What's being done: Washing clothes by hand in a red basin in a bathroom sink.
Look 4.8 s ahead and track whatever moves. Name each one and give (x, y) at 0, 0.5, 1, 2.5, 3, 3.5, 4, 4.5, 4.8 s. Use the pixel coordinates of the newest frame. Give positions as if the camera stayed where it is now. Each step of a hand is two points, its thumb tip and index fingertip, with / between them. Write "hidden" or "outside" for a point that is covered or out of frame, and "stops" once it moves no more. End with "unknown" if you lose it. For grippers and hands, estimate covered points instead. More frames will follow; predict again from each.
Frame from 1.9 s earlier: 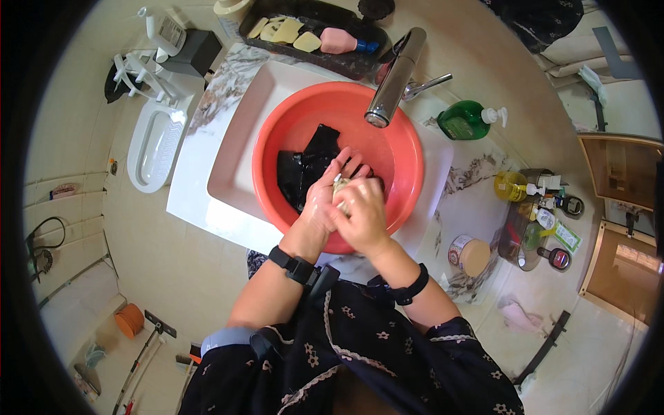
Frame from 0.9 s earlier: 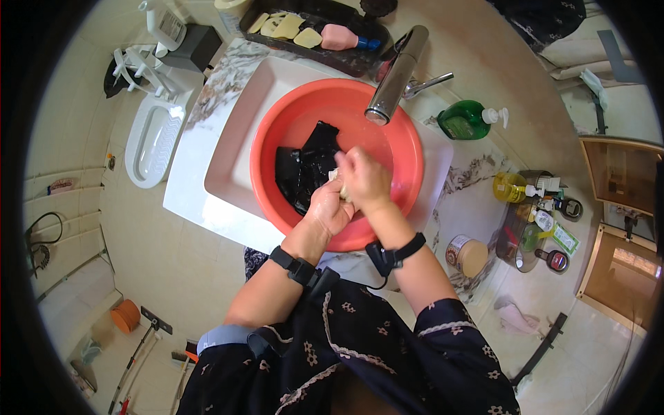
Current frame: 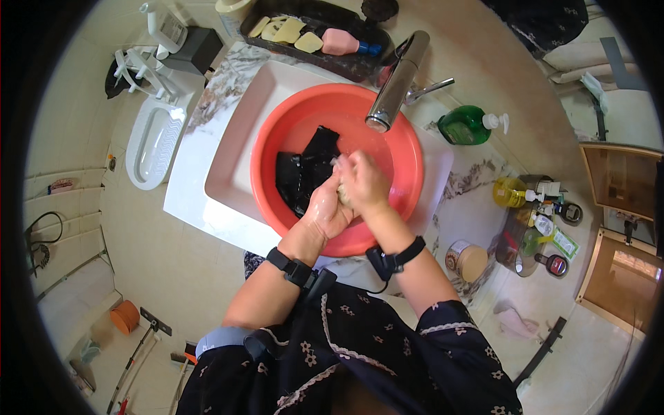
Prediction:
small beige cloth garment: (343, 191) (359, 190) (350, 189) hidden (352, 188) (329, 178) (347, 185) (351, 212) (354, 209)
left hand: (341, 164)/(361, 162) (351, 161)/(361, 177) (336, 163)/(350, 172) unknown
right hand: (343, 158)/(352, 161) (351, 156)/(363, 167) (349, 164)/(349, 164) (500, 112)/(485, 121) (478, 123)/(449, 135) (338, 231)/(331, 194) (356, 164)/(359, 161) (332, 169)/(345, 178) (319, 186)/(328, 185)

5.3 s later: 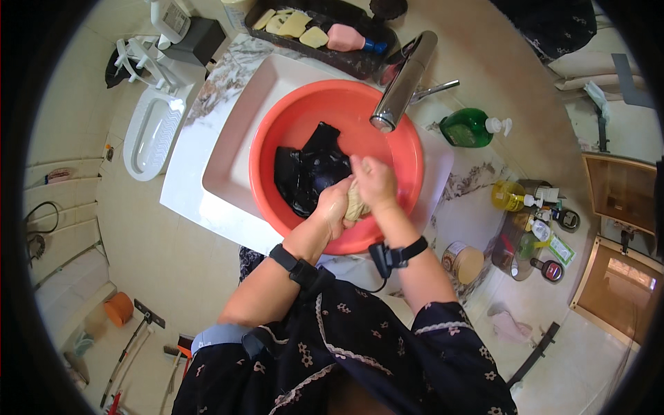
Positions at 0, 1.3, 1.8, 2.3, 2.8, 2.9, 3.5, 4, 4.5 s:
small beige cloth garment: (354, 202) (300, 180) (317, 161) (324, 161) (331, 161) (314, 162) (303, 169) (316, 158) (293, 178)
left hand: (347, 169)/(362, 182) (309, 156)/(320, 155) (310, 152)/(323, 150) (300, 159)/(315, 163) (309, 149)/(322, 145) (301, 150)/(310, 144) (304, 148)/(320, 150) (297, 143)/(306, 143) (299, 146)/(310, 157)
right hand: (349, 160)/(358, 173) (289, 168)/(300, 167) (332, 150)/(342, 138) (295, 171)/(301, 165) (352, 135)/(360, 130) (338, 157)/(345, 143) (296, 159)/(306, 156) (335, 149)/(337, 134) (284, 171)/(292, 162)

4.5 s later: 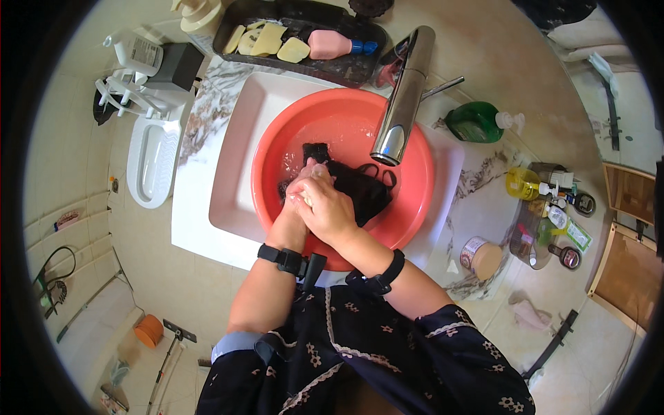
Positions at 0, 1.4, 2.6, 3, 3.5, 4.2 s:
small beige cloth garment: (306, 197) (322, 182) (314, 192) (340, 158) (325, 171) (346, 148)
left hand: (307, 160)/(320, 171) (311, 167)/(328, 168) (316, 173)/(329, 173) (299, 160)/(298, 155) (305, 179)/(297, 166) (315, 178)/(315, 166)
right hand: (295, 194)/(302, 183) (310, 173)/(320, 178) (304, 184)/(312, 176) (352, 157)/(367, 129) (339, 174)/(343, 165) (352, 158)/(351, 146)

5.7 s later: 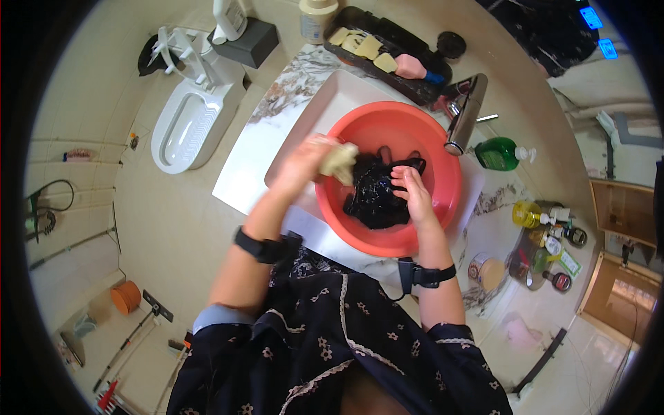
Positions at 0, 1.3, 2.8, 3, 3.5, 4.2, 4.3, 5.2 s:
small beige cloth garment: (339, 163) (257, 146) stops
black bra with straps: (377, 192) (385, 188) (386, 190) (370, 194) (374, 213) (374, 216) (388, 210) (369, 216)
left hand: (328, 140)/(335, 144) (384, 207)/(389, 182) (358, 171)/(378, 172) (357, 168)/(381, 171) (368, 177)/(378, 187) (381, 172)/(389, 186) (390, 172)/(396, 182) (371, 176)/(381, 180)
right hand: (406, 169)/(394, 169) (528, 145)/(519, 151) (358, 202)/(370, 174) (383, 181)/(397, 160) (386, 184)/(387, 180) (392, 179)/(395, 182) (417, 168)/(415, 172) (382, 187)/(387, 181)

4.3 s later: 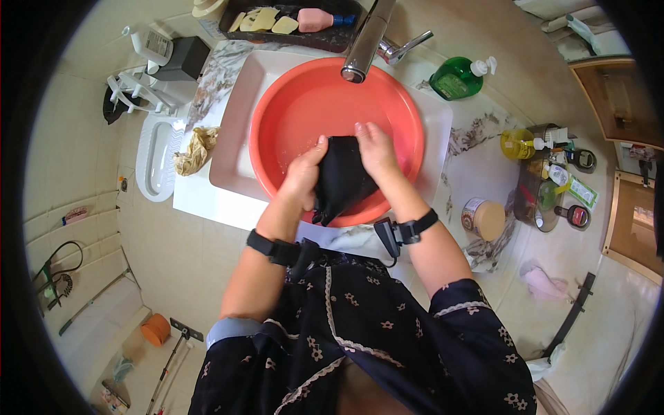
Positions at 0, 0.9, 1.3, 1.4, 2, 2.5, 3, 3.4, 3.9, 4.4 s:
black bra with straps: (342, 176) (322, 188) (337, 163) (342, 141) (338, 146) (342, 151) (329, 156) (332, 167) (334, 169) (335, 172)
left hand: (323, 136)/(338, 144) (312, 146)/(324, 148) (294, 142)/(301, 141) (307, 137)/(328, 141) (310, 133)/(339, 135) (314, 132)/(342, 132) (306, 137)/(337, 133) (304, 145)/(329, 142) (316, 159)/(327, 154) (328, 151)/(342, 153)
right hand: (359, 123)/(362, 129) (319, 153)/(324, 146) (349, 144)/(346, 129) (336, 166)/(328, 149) (492, 67)/(473, 76) (479, 59)/(471, 69) (348, 139)/(349, 122) (315, 151)/(320, 123) (350, 146)/(353, 133) (326, 135)/(340, 124)

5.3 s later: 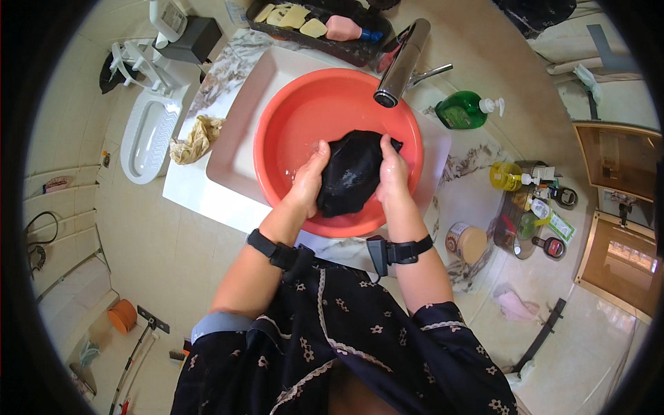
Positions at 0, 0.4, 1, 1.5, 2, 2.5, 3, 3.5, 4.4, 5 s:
black bra with straps: (351, 172) (329, 175) (346, 169) (337, 181) (339, 182) (333, 179) (336, 181) (325, 184) (326, 137) (321, 157)
left hand: (333, 150)/(343, 153) (318, 153)/(332, 152) (328, 148)/(344, 156) (329, 154)/(344, 159) (333, 156)/(346, 162) (328, 149)/(343, 152) (324, 154)/(339, 159) (321, 152)/(334, 154) (323, 139)/(333, 139) (301, 140)/(321, 135)
right hand: (381, 132)/(370, 135) (325, 193)/(329, 185) (330, 159)/(330, 149) (331, 168)/(335, 151) (330, 162)/(338, 162) (326, 167)/(329, 152) (324, 172)/(327, 162) (326, 177)/(326, 162) (344, 164)/(338, 159) (497, 95)/(485, 105)

